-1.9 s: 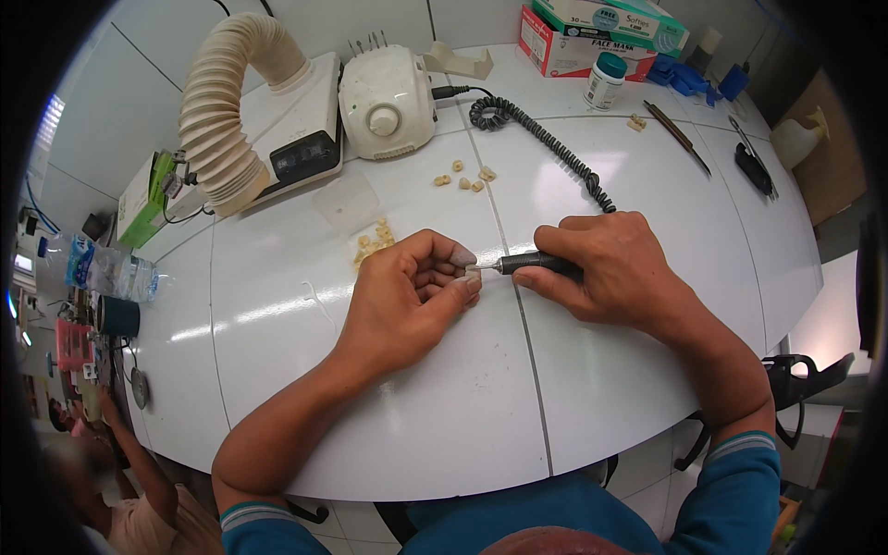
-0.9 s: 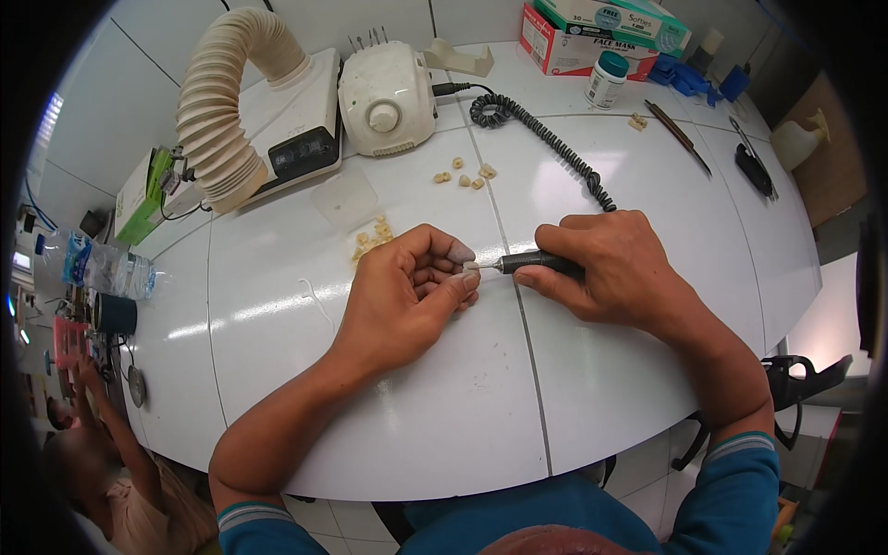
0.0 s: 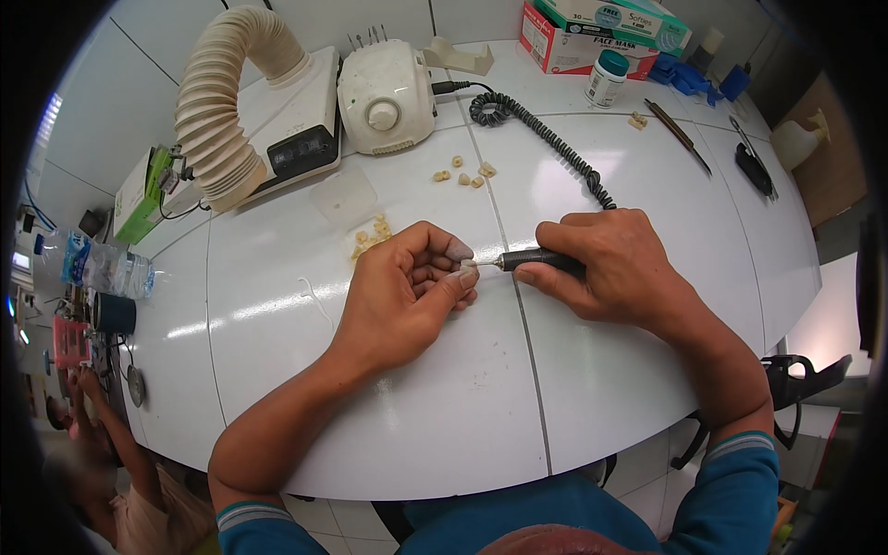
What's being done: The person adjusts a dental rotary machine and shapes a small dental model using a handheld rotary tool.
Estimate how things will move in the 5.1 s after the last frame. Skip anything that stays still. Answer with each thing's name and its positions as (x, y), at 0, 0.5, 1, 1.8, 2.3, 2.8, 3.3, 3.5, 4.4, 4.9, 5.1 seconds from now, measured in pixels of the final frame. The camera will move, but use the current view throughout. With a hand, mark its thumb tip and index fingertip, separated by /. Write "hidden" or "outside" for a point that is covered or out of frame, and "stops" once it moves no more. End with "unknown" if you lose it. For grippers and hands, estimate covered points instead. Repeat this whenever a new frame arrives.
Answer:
left hand: (473, 276)/(463, 260) (470, 274)/(462, 259) (466, 271)/(461, 257) (464, 272)/(465, 252) (460, 278)/(460, 255) (455, 279)/(462, 257) (456, 283)/(460, 263) (458, 283)/(464, 261) (469, 288)/(462, 267) stops

